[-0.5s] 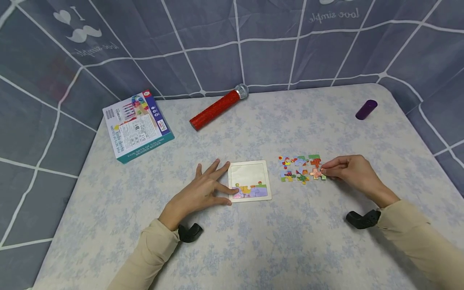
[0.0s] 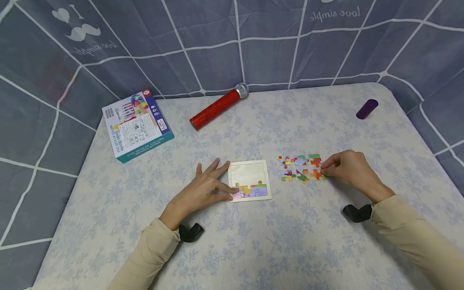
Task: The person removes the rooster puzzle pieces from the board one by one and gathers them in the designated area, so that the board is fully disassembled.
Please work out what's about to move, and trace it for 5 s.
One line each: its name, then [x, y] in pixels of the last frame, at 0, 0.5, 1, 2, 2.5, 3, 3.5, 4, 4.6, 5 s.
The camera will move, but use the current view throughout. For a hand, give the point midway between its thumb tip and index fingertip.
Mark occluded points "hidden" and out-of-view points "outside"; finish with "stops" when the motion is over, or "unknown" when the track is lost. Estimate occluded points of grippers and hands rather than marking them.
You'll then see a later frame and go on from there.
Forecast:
purple and pink corner puzzle piece: [238, 193] [238, 193] [238, 193] [237, 192] [237, 191] [260, 192] [282, 194] [288, 194] stops
left hand: [232, 196] [232, 191] [234, 186] unknown
right hand: [320, 171] [312, 169] [249, 186] [241, 191] [239, 189] [261, 189] [284, 190] [290, 190] stops

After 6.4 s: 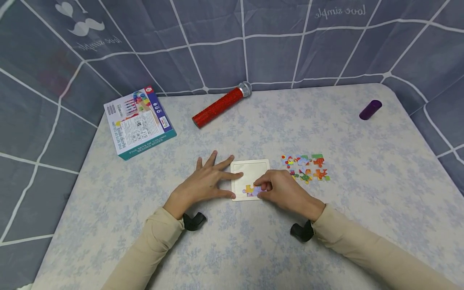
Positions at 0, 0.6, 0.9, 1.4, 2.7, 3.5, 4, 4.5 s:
yellow and purple puzzle piece: [251, 191] [251, 191] [251, 191] [266, 188] [307, 193] stops
right hand: [255, 192] [255, 192] [255, 189] [272, 185] [312, 190] [307, 184] [269, 183] [262, 185]

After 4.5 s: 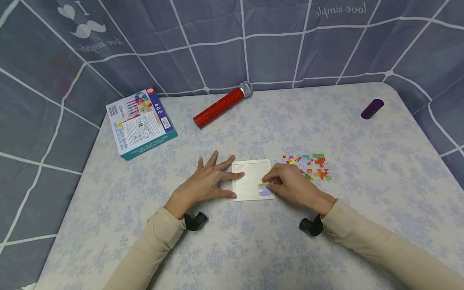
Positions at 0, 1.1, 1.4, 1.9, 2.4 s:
purple and green corner puzzle piece: [265, 190] [297, 187] [315, 189] [330, 191] [329, 191]
right hand: [263, 184] [298, 180] [315, 182] [330, 184] [329, 185]

